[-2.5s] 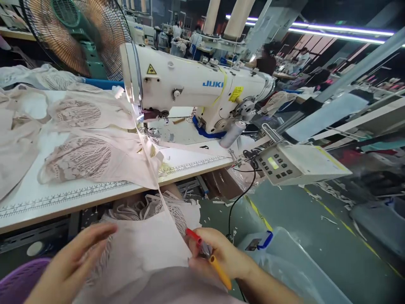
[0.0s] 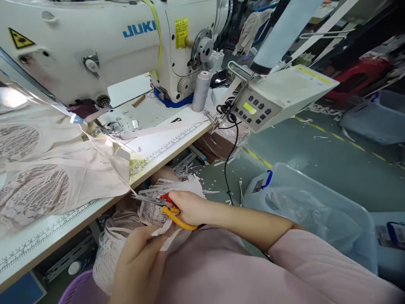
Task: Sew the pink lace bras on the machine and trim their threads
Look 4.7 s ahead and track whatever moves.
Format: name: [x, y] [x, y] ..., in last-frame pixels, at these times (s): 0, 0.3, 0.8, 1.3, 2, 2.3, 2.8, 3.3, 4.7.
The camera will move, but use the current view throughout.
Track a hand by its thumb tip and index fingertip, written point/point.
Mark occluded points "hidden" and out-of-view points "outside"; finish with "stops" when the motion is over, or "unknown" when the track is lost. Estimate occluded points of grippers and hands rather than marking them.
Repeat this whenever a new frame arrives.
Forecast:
red and orange scissors: [166, 208] [178, 205] [186, 214] [192, 215] [188, 220] [197, 212] [202, 199] [197, 198] [207, 213]
pink lace bra: [158, 236] [166, 231] [159, 234] [160, 233] [157, 235] [156, 247] [175, 224] [178, 213] [172, 225]
left hand: [158, 245]/[170, 236] [153, 232]/[159, 229] [146, 227]/[150, 229] [144, 222]/[137, 220] [139, 224]/[145, 226] [136, 226]/[137, 224] [152, 211]/[151, 209] [173, 214]/[169, 199] [178, 207]/[175, 221]
right hand: [172, 221]/[173, 209] [175, 222]/[177, 207] [169, 226]/[181, 213] [175, 228]/[190, 218] [172, 226]/[185, 222] [180, 224]/[192, 217] [190, 210]/[198, 210] [187, 207]/[199, 203] [204, 239]/[215, 216]

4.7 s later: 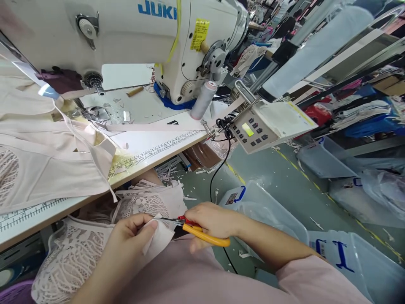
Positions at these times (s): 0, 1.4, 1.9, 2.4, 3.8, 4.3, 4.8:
red and orange scissors: [190, 227] hidden hidden [204, 189] [168, 242] [190, 217] [164, 269]
pink lace bra: [152, 241] hidden hidden [132, 227] [80, 237] stops
pink lace bra: [38, 173] [38, 173] [38, 173] [38, 173] outside [59, 285] [102, 285]

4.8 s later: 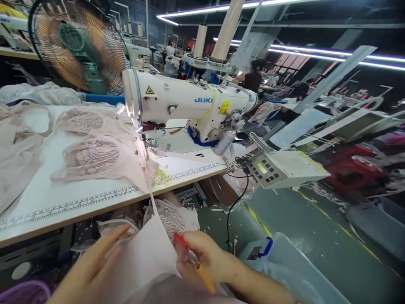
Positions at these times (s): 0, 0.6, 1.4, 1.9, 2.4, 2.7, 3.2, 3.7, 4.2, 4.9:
red and orange scissors: [193, 260] [188, 223] [179, 221] [191, 231] [182, 235] [182, 239] [178, 240] [175, 234] [185, 236] [181, 239]
pink lace bra: [144, 262] [144, 275] [157, 266] [160, 255] [162, 255] [161, 257] [159, 259] [165, 252] [158, 256] [160, 260]
left hand: [133, 240]/[139, 223] [156, 241]/[155, 258] [153, 239]/[155, 228] [159, 237]/[161, 241] [172, 247]/[172, 255] [170, 251]/[172, 259] [167, 242]/[173, 240] [176, 247]/[180, 254] [161, 236]/[156, 237] [161, 238]/[159, 229]
right hand: [179, 272]/[188, 263] [184, 248]/[193, 231] [169, 240]/[170, 238] [182, 243]/[187, 231] [182, 251]/[186, 237] [181, 250]/[187, 242] [177, 254]/[182, 242] [183, 243]/[180, 233] [177, 249]/[179, 233] [171, 245]/[188, 240]

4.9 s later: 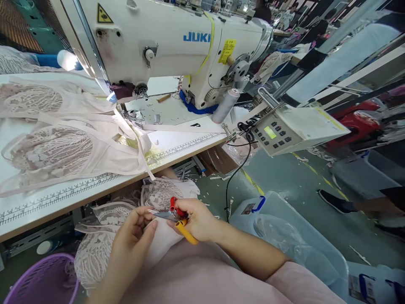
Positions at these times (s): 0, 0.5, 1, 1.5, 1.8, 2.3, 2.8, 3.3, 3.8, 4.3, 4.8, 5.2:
red and orange scissors: [177, 220] [180, 220] [206, 205] [197, 208] [194, 207] [196, 208] [217, 191] [212, 206] [215, 210] [215, 208] [214, 209] [214, 203]
pink lace bra: [158, 238] [157, 234] [167, 227] [184, 220] [180, 221] [178, 222] [187, 221] [189, 215] [186, 217] stops
left hand: [156, 221]/[153, 211] [153, 215]/[152, 215] [148, 216]/[144, 214] [180, 217]/[181, 208] [187, 206]/[182, 214] [178, 205]/[171, 209] [179, 196]/[170, 197] [192, 198]/[187, 206] [185, 199]/[181, 205] [186, 196]/[182, 204] [186, 195]/[183, 205] [189, 196]/[181, 203]
right hand: [167, 228]/[185, 220] [168, 241]/[181, 221] [187, 221]/[189, 208] [194, 215]/[199, 210] [186, 218]/[197, 208] [188, 222]/[198, 208] [206, 220]/[204, 202] [213, 234]/[209, 213] [211, 235]/[220, 214] [211, 234]/[222, 213] [206, 225]/[220, 216] [203, 217]/[216, 207]

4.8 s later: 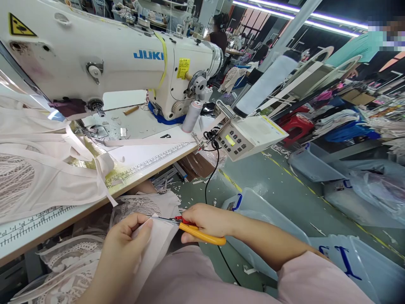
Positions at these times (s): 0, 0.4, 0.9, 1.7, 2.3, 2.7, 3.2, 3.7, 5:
red and orange scissors: [187, 225] [186, 219] [171, 217] [168, 226] [168, 227] [174, 225] [178, 240] [178, 241] [153, 255]
pink lace bra: [155, 243] [151, 243] [143, 248] [143, 257] [139, 261] [143, 257] [143, 246] [142, 247] [124, 274]
left hand: [153, 218]/[152, 230] [155, 220]/[148, 229] [150, 222]/[138, 230] [138, 234]/[137, 232] [148, 239]/[152, 238] [155, 234]/[153, 241] [149, 230]/[148, 230] [148, 227]/[147, 230] [131, 229]/[125, 211]
right hand: [179, 246]/[194, 232] [176, 238]/[189, 223] [153, 247]/[163, 228] [154, 257]/[172, 232] [158, 264]/[170, 232] [162, 262]/[175, 226] [169, 273]/[178, 238] [166, 274]/[179, 239] [157, 265]/[157, 254]

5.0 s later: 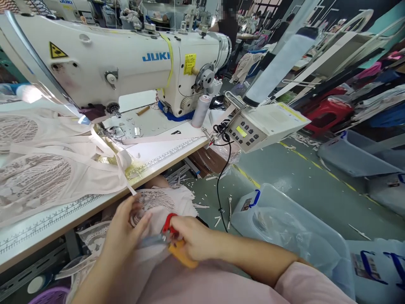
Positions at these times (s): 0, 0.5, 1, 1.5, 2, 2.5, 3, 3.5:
red and orange scissors: [170, 239] [102, 197] [230, 162] [96, 157] [161, 202] [194, 257] [186, 242] [171, 205]
pink lace bra: [146, 253] outside [139, 239] [154, 213] stops
pink lace bra: [54, 177] [54, 177] [54, 177] [29, 185] [32, 286] [130, 275] [131, 270] hidden
right hand: [173, 248]/[173, 238] outside/[68, 285] [218, 165]/[226, 163] [107, 164]/[106, 159] [137, 235]/[152, 215] [185, 273]/[188, 267] [176, 255]/[176, 248] [167, 229]/[177, 211]

